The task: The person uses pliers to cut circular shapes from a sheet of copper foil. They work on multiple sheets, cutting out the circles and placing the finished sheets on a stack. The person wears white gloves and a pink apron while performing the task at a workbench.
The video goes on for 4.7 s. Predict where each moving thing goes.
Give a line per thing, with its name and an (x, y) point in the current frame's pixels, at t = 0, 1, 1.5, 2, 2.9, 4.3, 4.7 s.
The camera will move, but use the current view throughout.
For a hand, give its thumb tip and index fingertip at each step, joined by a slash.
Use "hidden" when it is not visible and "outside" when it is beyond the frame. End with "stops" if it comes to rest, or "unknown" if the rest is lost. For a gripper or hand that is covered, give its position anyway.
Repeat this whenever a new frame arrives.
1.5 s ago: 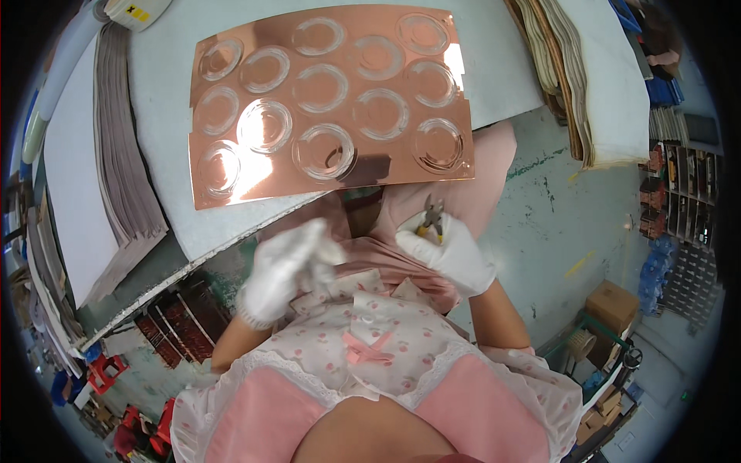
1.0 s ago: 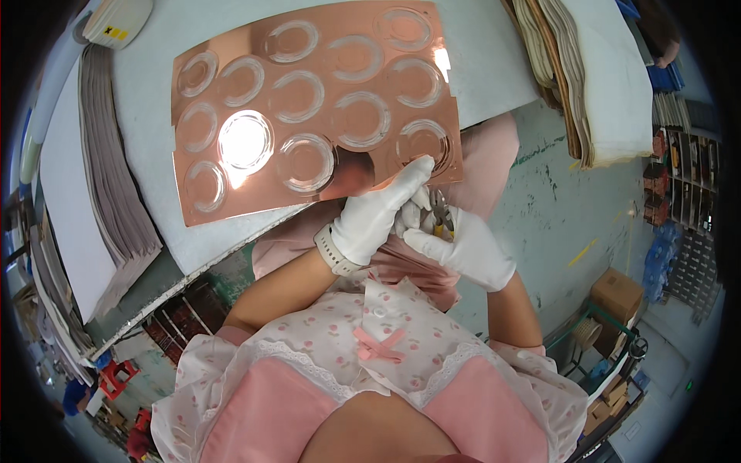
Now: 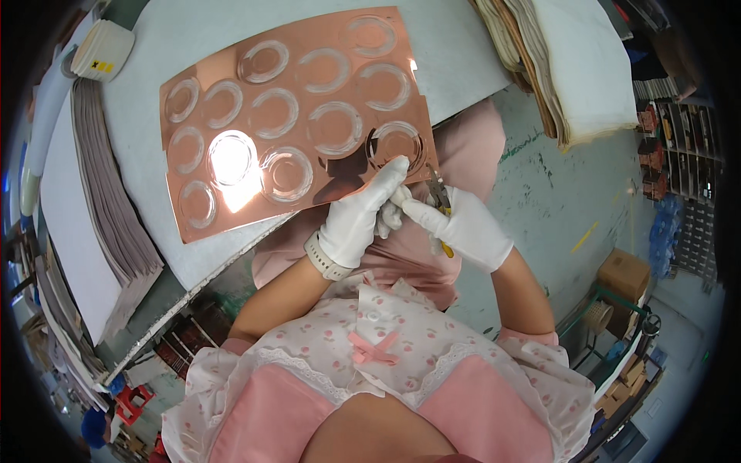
copper foil sheet with circles: (282, 122) (277, 127) (280, 145) (249, 172) stops
yellow-handled pliers: (441, 203) (445, 201) (465, 186) (453, 168) (420, 192) stops
left hand: (394, 161)/(405, 200) (389, 160)/(402, 199) (378, 219)/(377, 257) (279, 293)/(283, 282) (271, 290)/(276, 278) stops
right hand: (409, 209)/(414, 216) (421, 207)/(414, 212) (436, 186)/(432, 200) (423, 165)/(416, 171) (395, 193)/(395, 209) (400, 186)/(404, 213) (403, 185)/(406, 213)

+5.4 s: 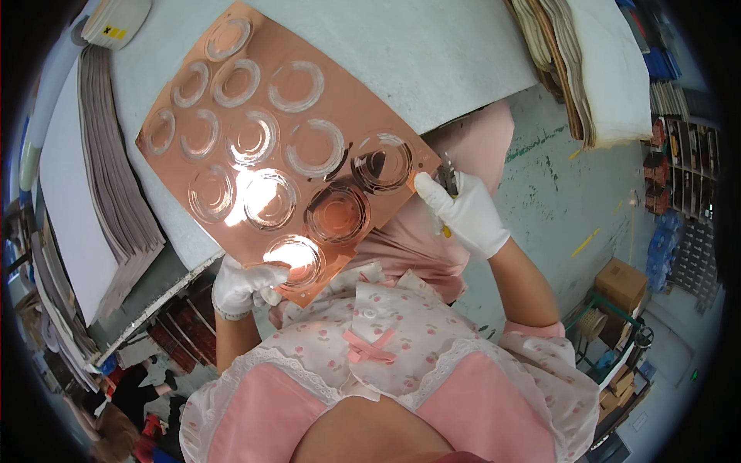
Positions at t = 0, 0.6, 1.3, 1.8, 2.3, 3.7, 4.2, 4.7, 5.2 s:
copper foil sheet with circles: (262, 148) (266, 145) (285, 132) (284, 133) (281, 131) (285, 132) (267, 143) (267, 145) (261, 143)
yellow-handled pliers: (448, 184) (450, 174) (469, 132) (469, 124) (470, 123) (474, 120) (453, 159) (447, 162) (442, 165)
left hand: (270, 274)/(280, 256) (296, 268)/(299, 250) (430, 240)/(427, 244) (477, 190)/(477, 217) (473, 194)/(477, 217) (441, 175)/(441, 188) (447, 176)/(445, 183) (468, 172)/(462, 171) (432, 151)/(439, 154)
right hand: (416, 180)/(436, 212) (460, 141)/(446, 198) (475, 83)/(458, 137) (480, 90)/(458, 120) (443, 140)/(454, 162) (461, 135)/(470, 150) (429, 172)/(434, 182) (427, 168)/(432, 178) (418, 174)/(418, 182)

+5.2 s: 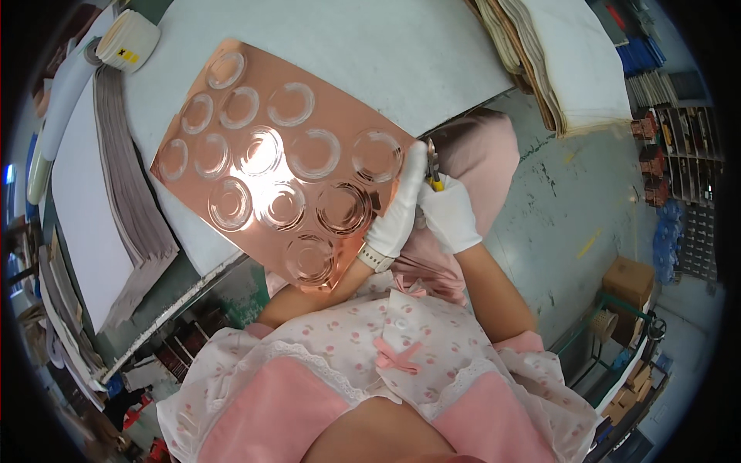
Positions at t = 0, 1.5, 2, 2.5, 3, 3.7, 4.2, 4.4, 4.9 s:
copper foil sheet with circles: (269, 160) (260, 159) (263, 140) (273, 143) (265, 158) (257, 172) (258, 178) stops
yellow-handled pliers: (434, 174) (422, 194) (435, 143) (440, 143) (466, 168) (439, 232) (434, 236) (434, 228) (436, 235)
left hand: (421, 158)/(429, 163) (392, 155)/(421, 162) (467, 158)/(453, 163) (429, 155)/(442, 175) (385, 182)/(424, 237) (365, 224)/(385, 274) (358, 223)/(382, 285) (360, 225)/(387, 280) (380, 224)/(402, 212)
right hand: (412, 184)/(414, 192) (402, 193)/(392, 205) (418, 160)/(424, 168) (430, 162)/(419, 170) (434, 166)/(428, 173) (419, 258)/(439, 254) (415, 268)/(437, 257) (413, 262)/(440, 250) (413, 268)/(442, 251)

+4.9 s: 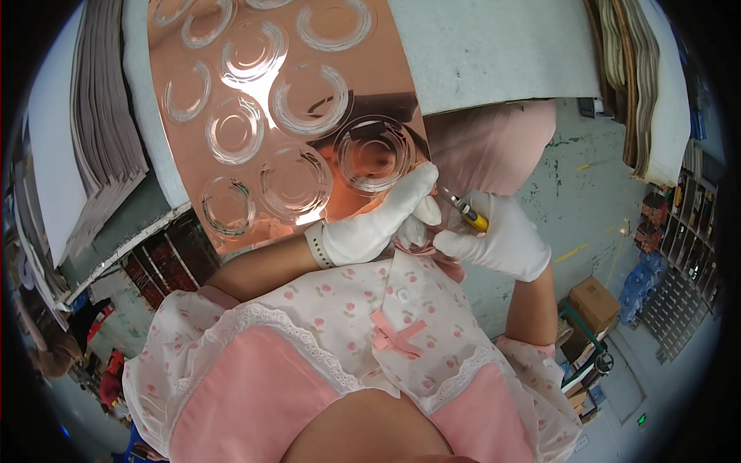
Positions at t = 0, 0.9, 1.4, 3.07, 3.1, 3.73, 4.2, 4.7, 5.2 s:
copper foil sheet with circles: (269, 88) (268, 89) (269, 89) (276, 80) (278, 79) (281, 67) (283, 63) stops
yellow-handled pliers: (469, 213) (465, 214) (465, 215) (456, 212) (457, 212) (458, 193) (456, 191) (458, 189) (462, 184)
left hand: (419, 185)/(441, 175) (424, 185)/(443, 199) (430, 179)/(434, 216) (414, 168)/(439, 161) (416, 166)/(439, 162) (473, 140)/(469, 152) (479, 137)/(472, 154) (475, 134)/(468, 156) (469, 135)/(461, 161)
right hand: (437, 245)/(466, 230) (439, 248)/(470, 230) (436, 240)/(467, 228) (432, 215)/(423, 216) (434, 213)/(423, 216) (457, 190)/(429, 195) (453, 187)/(425, 199) (457, 182)/(426, 195) (449, 171)/(423, 195)

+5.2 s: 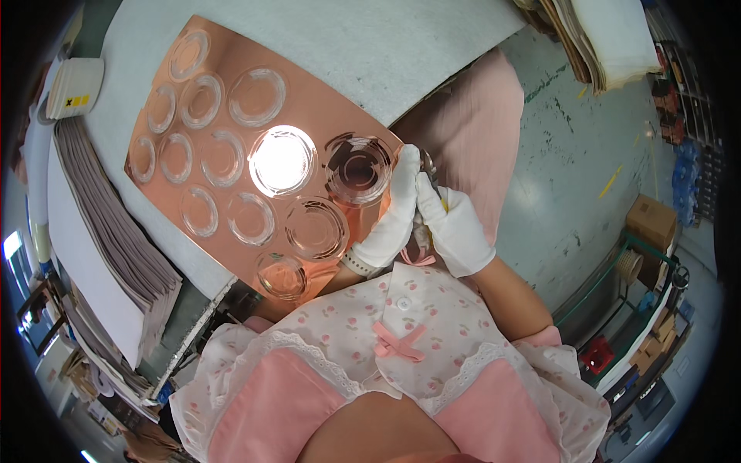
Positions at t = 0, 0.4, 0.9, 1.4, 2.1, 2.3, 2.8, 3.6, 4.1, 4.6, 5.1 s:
copper foil sheet with circles: (234, 163) (231, 161) (222, 161) (260, 123) (205, 162) (190, 173) (182, 143) (76, 53) (87, 56) (131, 72) (66, 201)
yellow-handled pliers: (433, 188) (444, 189) (460, 156) (456, 157) (402, 77) (379, 49) outside hidden hidden hidden hidden
left hand: (412, 144)/(424, 166) (408, 140)/(420, 167) (391, 150)/(415, 170) (402, 151)/(428, 145) (325, 199)/(358, 191) (279, 212)/(321, 205) (120, 290)/(224, 252) (48, 180)/(49, 169) unknown
right hand: (414, 184)/(404, 212) (417, 186)/(425, 221) (420, 157)/(421, 164) (423, 134)/(429, 143) (384, 108)/(390, 86) (343, 107)/(341, 77) (284, 30)/outside unknown

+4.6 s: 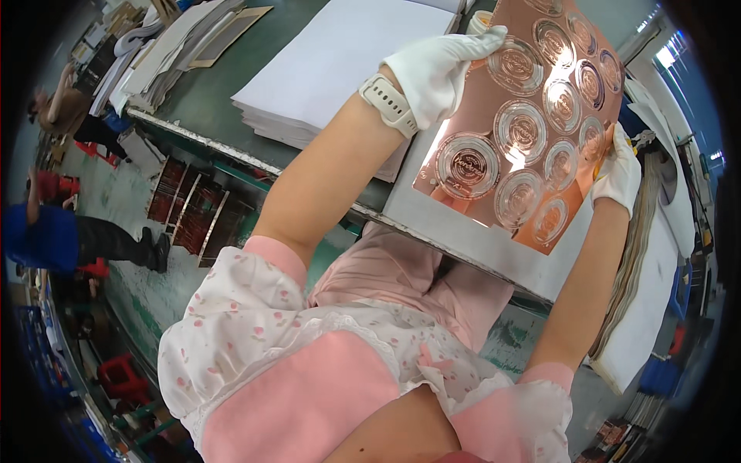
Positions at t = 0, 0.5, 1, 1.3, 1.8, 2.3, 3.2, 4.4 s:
copper foil sheet with circles: (527, 127) (502, 107) (399, 63) (356, 52) (348, 51) (360, 49) stops
yellow-handled pliers: (611, 145) (608, 137) (595, 170) (579, 174) (575, 173) (572, 176) (568, 169) (560, 170)
left hand: (487, 33)/(500, 36) outside outside (363, 33)/(340, 32) (267, 48)/(242, 71) (277, 55)/(266, 76) (400, 108)/(378, 95) (398, 147)/(379, 119)
right hand: (616, 127)/(612, 124) (609, 119)/(602, 115) (591, 144)/(584, 146) (577, 157)/(574, 162) (572, 155)/(568, 159) (569, 157)/(565, 164) (567, 156)/(558, 157) (564, 155)/(553, 160)

